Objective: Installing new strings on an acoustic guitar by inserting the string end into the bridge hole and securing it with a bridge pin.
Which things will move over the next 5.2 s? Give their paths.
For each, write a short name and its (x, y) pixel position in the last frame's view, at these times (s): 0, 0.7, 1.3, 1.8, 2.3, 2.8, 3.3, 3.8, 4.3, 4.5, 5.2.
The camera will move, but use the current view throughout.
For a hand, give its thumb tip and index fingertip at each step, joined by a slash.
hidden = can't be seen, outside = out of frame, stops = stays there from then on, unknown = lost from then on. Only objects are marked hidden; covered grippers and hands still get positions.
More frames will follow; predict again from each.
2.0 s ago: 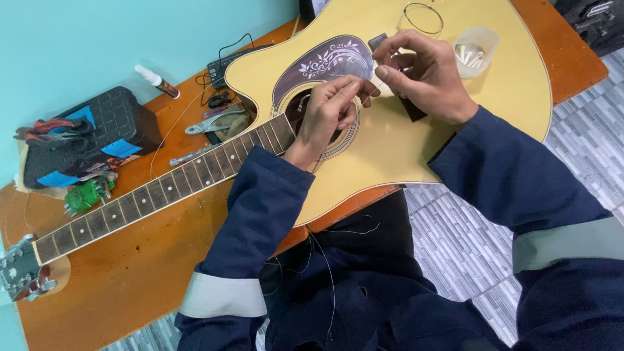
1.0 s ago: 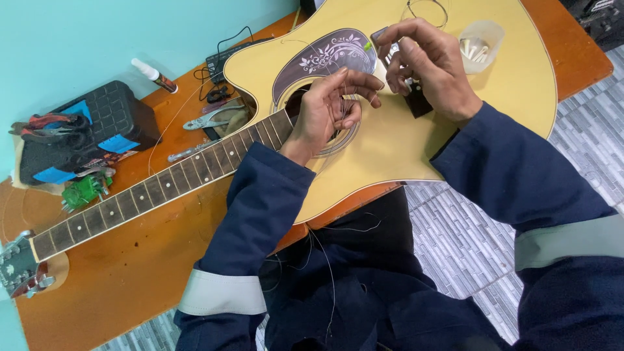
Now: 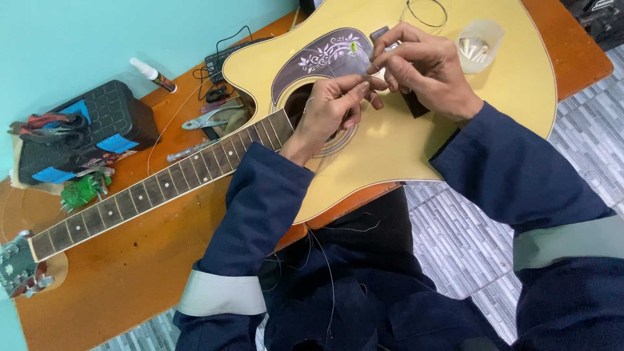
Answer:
thin guitar string with green tag: (365, 72) (366, 67) (391, 66) (394, 75) (391, 83) (389, 84) stops
white bridge pin: hidden hidden hidden hidden hidden hidden (457, 43) (490, 33) (417, 63) (422, 65) (424, 64)
left hand: (369, 85)/(386, 86) (359, 73)/(368, 61) (397, 81)/(403, 60) (400, 82)/(397, 83) (399, 86)/(397, 81) (398, 88)/(396, 83) (398, 88)/(394, 86) (396, 87)/(393, 84) (394, 83)/(391, 79) stops
right hand: (389, 62)/(372, 67) (378, 68)/(375, 68) (403, 45)/(388, 51) (401, 71)/(407, 68) (439, 33)/(437, 26) (467, 39)/(469, 28) (460, 43)/(463, 31) (492, 28)/(494, 14) (423, 56)/(416, 56) (426, 55)/(425, 55) (421, 56)/(424, 61)

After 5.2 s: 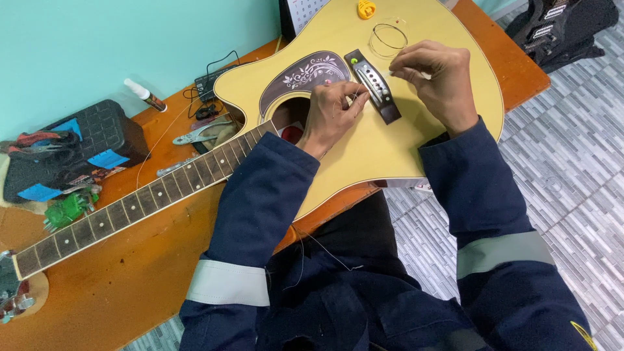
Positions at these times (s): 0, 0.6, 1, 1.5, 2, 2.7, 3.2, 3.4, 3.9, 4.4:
white bridge pin: (393, 73) (392, 77) (390, 76) (418, 55) (387, 69) (383, 82) (379, 85) (377, 84) (375, 81) hidden
left hand: (369, 93)/(367, 89) (371, 94)/(367, 91) (370, 94)/(367, 91) (371, 94)/(367, 90) (371, 94)/(368, 90) (374, 99)/(373, 98) (371, 97)/(368, 96) (370, 95)/(368, 97) (367, 93)/(360, 106) (360, 94)/(356, 106)
right hand: (389, 67)/(393, 71) (406, 70)/(392, 67) (395, 68)/(394, 66) (413, 57)/(424, 42) (388, 57)/(386, 62) (394, 72)/(384, 75) (383, 78)/(381, 80) (376, 80)/(377, 83) (386, 79)/(370, 61) (366, 63)/(373, 68)

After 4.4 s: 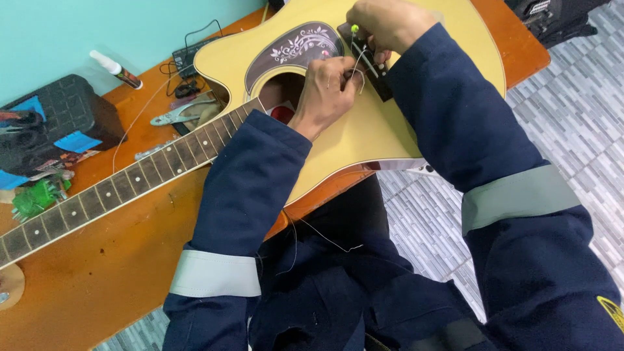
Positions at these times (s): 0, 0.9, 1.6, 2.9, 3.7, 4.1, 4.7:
thin guitar string with green tag: (357, 66) (358, 59) (360, 62) (355, 56) (365, 85) (360, 70) (361, 70)
thin guitar string with pink tag: (325, 54) hidden hidden (348, 44) (336, 55) (363, 47) (368, 44)
left hand: (354, 72)/(350, 85) (344, 73)/(362, 78) (347, 64)/(357, 76) (358, 61)/(364, 57) (359, 78)/(361, 97) (363, 67)/(376, 63) (363, 67)/(374, 63)
right hand: (360, 37)/(367, 43) (378, 42)/(369, 37) (382, 38)/(377, 36) (354, 7)/(352, 22) (337, 60)/(325, 44) (367, 6)/(359, 16) (374, 3)/(365, 16)

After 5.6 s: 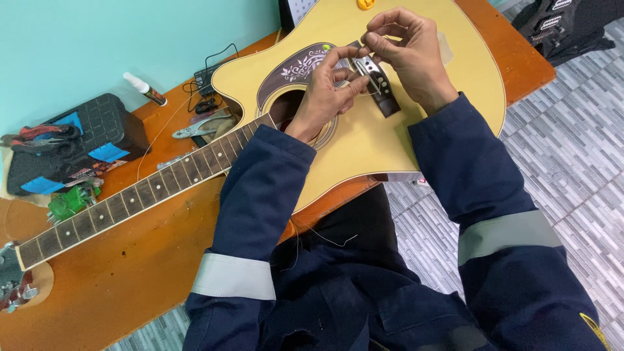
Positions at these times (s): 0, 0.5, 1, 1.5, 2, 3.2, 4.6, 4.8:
thin guitar string with pink tag: (363, 55) (370, 55) (350, 64) (355, 61) (366, 70) (369, 76) stops
white bridge pin: hidden hidden hidden hidden hidden hidden (428, 28) (448, 39)
left hand: (370, 79)/(363, 56) (373, 85)/(373, 78) (365, 86)/(372, 73) (357, 65)/(357, 70) (365, 73)/(365, 70) (369, 77)/(369, 75) stops
right hand: (361, 36)/(369, 31) (363, 33)/(383, 30) (347, 62)/(350, 58) (378, 52)/(360, 59) (376, 68)/(372, 68) (423, 21)/(415, 17) (427, 18)/(430, 24) (433, 32)/outside

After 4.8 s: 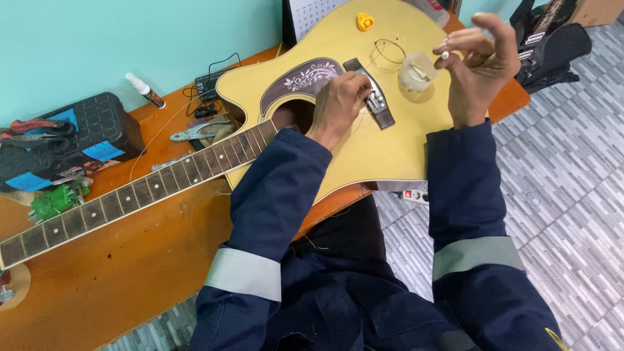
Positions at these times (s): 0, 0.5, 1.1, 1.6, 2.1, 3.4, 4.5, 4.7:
white bridge pin: (446, 56) (419, 54) hidden hidden hidden hidden hidden hidden
white bridge pin: hidden hidden hidden hidden (412, 66) (409, 63) (377, 85) (378, 84)
right hand: (432, 49)/(475, 17) (425, 49)/(416, 50) (449, 70)/(441, 70) (416, 69)/(409, 66) (434, 63)/(415, 65) (409, 67)/(413, 59) (376, 81)/(378, 81) (379, 78)/(378, 80)

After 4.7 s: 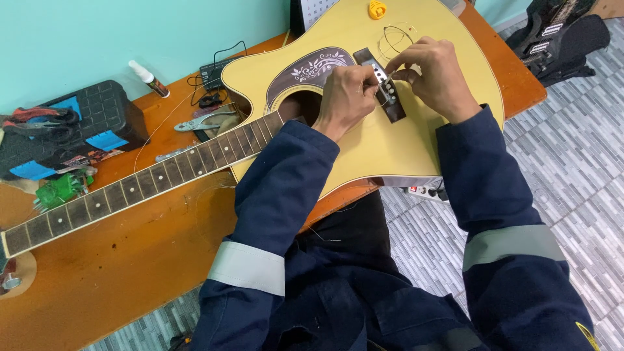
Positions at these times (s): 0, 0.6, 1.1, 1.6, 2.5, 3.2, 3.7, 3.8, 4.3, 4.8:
thin guitar string with pink tag: (376, 85) (376, 84) (377, 85) (378, 88) (378, 95) (377, 90) (367, 76) (369, 73) (370, 85) (360, 87)
left hand: (367, 86)/(370, 90) (368, 85)/(372, 87) (365, 84)/(373, 89) (372, 84)/(374, 86) (373, 76)/(369, 82) (383, 68)/(366, 73) (362, 74)/(360, 78) (366, 74)/(361, 79) (382, 77)/(378, 81) (338, 41)/(362, 45)
right hand: (389, 71)/(388, 73) (385, 76)/(384, 78) (403, 63)/(389, 72) (390, 63)/(388, 67) (392, 72)/(392, 61) (396, 72)/(393, 72) (390, 67)/(388, 57) (391, 57)/(383, 54) (372, 52)/(382, 20) (388, 41)/(384, 20)

